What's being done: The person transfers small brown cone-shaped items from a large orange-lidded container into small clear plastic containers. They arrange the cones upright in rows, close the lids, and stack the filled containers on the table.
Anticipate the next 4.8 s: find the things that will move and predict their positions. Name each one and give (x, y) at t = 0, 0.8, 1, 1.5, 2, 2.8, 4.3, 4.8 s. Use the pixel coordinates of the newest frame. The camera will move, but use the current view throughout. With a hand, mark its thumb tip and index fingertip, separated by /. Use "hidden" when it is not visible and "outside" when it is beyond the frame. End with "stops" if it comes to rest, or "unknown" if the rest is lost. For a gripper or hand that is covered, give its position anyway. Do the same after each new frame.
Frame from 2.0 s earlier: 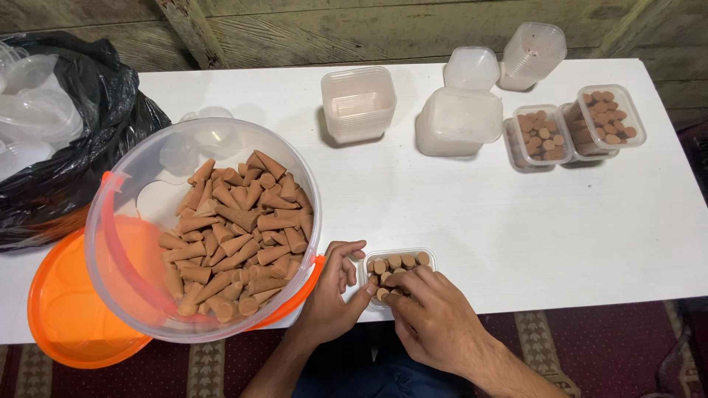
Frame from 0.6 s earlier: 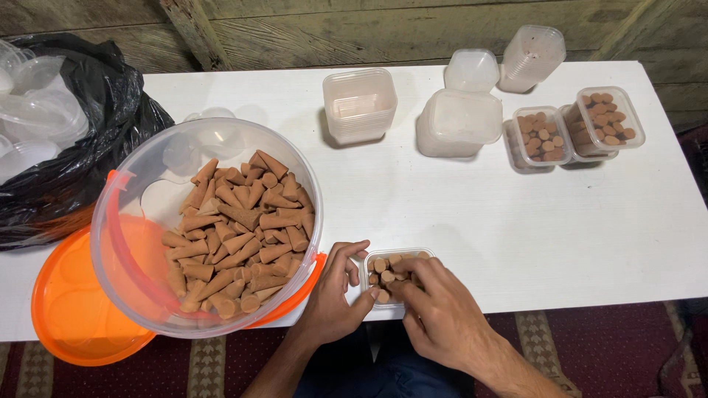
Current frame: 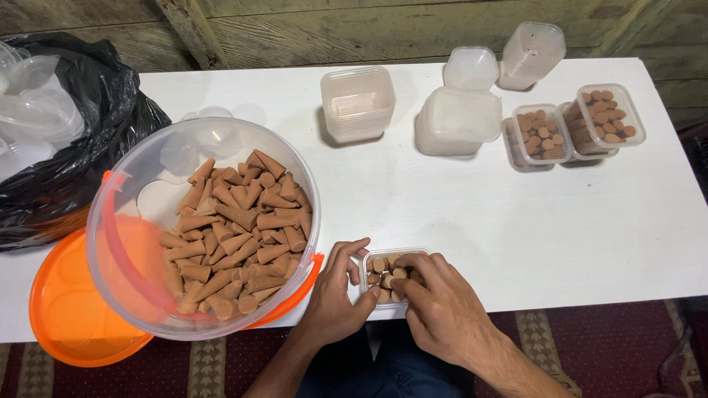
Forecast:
left hand: (372, 291)/(370, 242) (369, 280)/(369, 243) (370, 279)/(367, 240) (369, 280)/(368, 241) (363, 276)/(366, 242) stops
right hand: (422, 302)/(397, 288) (422, 293)/(398, 279) (413, 291)/(387, 275) (403, 284)/(379, 263) (380, 265)/(392, 272) (380, 265)/(389, 270) (391, 271)/(397, 272) (390, 267)/(400, 270)

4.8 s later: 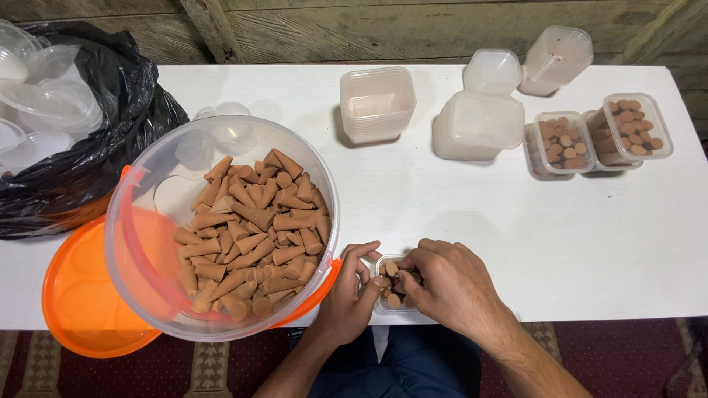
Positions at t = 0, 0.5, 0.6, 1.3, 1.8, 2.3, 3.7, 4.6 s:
small brown cone: hidden hidden hidden hidden hidden hidden (310, 289) (405, 287)
left hand: (379, 280)/(380, 246) (372, 301)/(372, 277) (377, 331)/(384, 312) (119, 359)/(146, 318) (192, 213)/(211, 194) (195, 216)/(230, 185) (321, 285)/(323, 259) (366, 278)/(372, 256)
right hand: (404, 273)/(413, 277) (420, 264)/(415, 255) (412, 259)/(406, 250) (314, 202)/(283, 199) (310, 196)/(287, 198) (318, 202)/(289, 200) (361, 271)/(358, 247) (409, 293)/(403, 279)

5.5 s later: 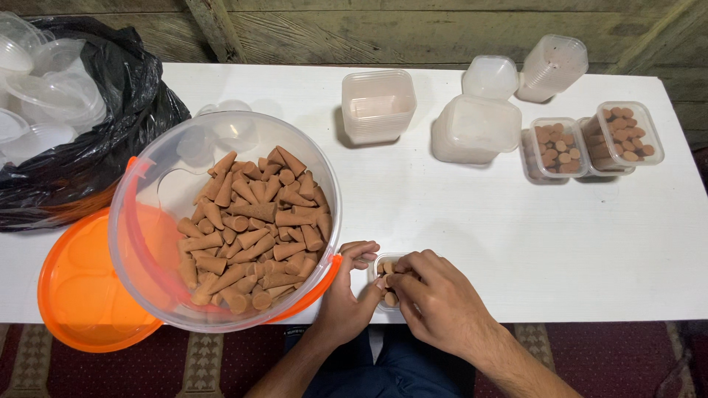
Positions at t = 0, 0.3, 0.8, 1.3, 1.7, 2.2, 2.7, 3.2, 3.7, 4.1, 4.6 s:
left hand: (381, 280)/(376, 247) (384, 282)/(379, 247) (382, 280)/(379, 245) (385, 278)/(383, 245) (387, 278)/(383, 246) (382, 278)/(383, 245) (386, 277)/(383, 244) (381, 276)/(382, 243) (387, 278)/(383, 244) (369, 268)/(370, 240) (363, 267)/(367, 243)
right hand: (401, 290)/(391, 286) (408, 290)/(394, 285) (419, 292)/(402, 280) (457, 276)/(443, 257) (459, 280)/(440, 265) (442, 284)/(435, 271) (441, 293)/(424, 278) (431, 304)/(408, 288) (431, 298)/(413, 282) (447, 293)/(434, 276) (454, 282)/(442, 266)

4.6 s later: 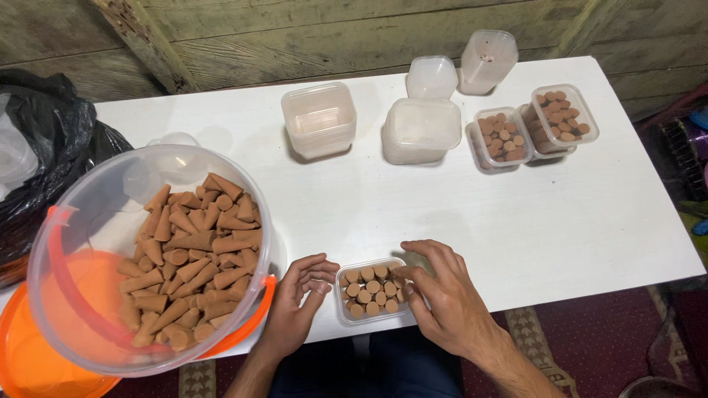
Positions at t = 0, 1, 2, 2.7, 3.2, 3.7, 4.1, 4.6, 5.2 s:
clear rectangular plastic lid: (425, 124) (433, 122) (430, 151) (376, 295) stops
left hand: (325, 284)/(327, 259) (419, 148)/(420, 89) (420, 190)/(408, 107) (381, 339)/(349, 261) (374, 332)/(355, 266) (351, 273)/(354, 277) (359, 268)/(356, 272) (364, 267)/(358, 275) (367, 267)/(359, 278)
right hand: (411, 287)/(397, 272) (449, 151)/(437, 102) (452, 184)/(433, 127) (396, 330)/(374, 275) (388, 339)/(371, 281) (388, 260)/(392, 273) stops

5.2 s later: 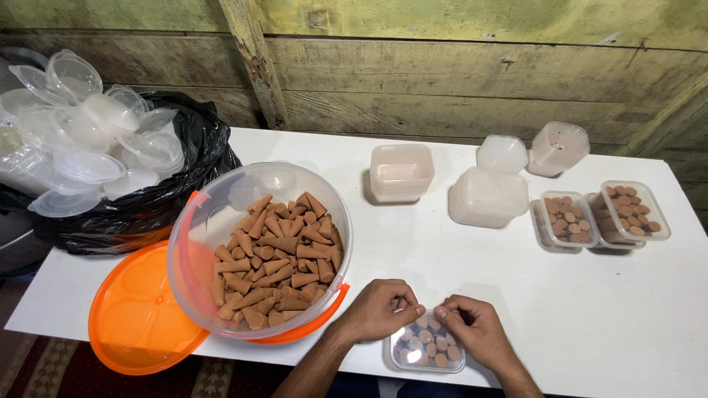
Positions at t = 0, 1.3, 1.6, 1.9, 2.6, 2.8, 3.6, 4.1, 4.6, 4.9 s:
left hand: (422, 309)/(413, 317) (428, 309)/(418, 316) (422, 307)/(414, 314) (438, 307)/(431, 311) (444, 299)/(441, 303) (442, 299)/(441, 304) (442, 299)/(435, 302) (430, 291)/(423, 300) (441, 302)/(430, 305) (426, 296)/(421, 300)
right hand: (437, 311)/(438, 324) (443, 312)/(438, 317) (447, 313)/(438, 305) (447, 313)/(436, 305) (447, 310)/(441, 314) (446, 311)/(441, 315) (448, 306)/(443, 315) (450, 306)/(443, 299) (443, 305)/(438, 305) (445, 307)/(440, 309)

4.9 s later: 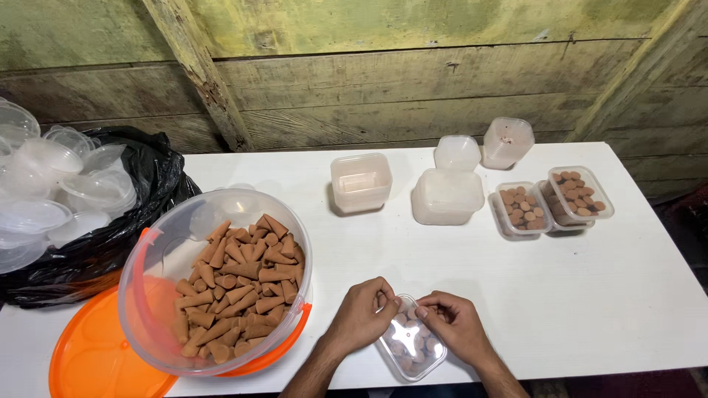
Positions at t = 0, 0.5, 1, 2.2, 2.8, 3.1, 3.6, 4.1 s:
left hand: (396, 301)/(392, 306) (402, 296)/(403, 305) (402, 298)/(402, 308) (396, 299)/(394, 303) (386, 298)/(384, 305) (415, 301)/(407, 309) (391, 293)/(397, 297) (407, 295)/(410, 306)

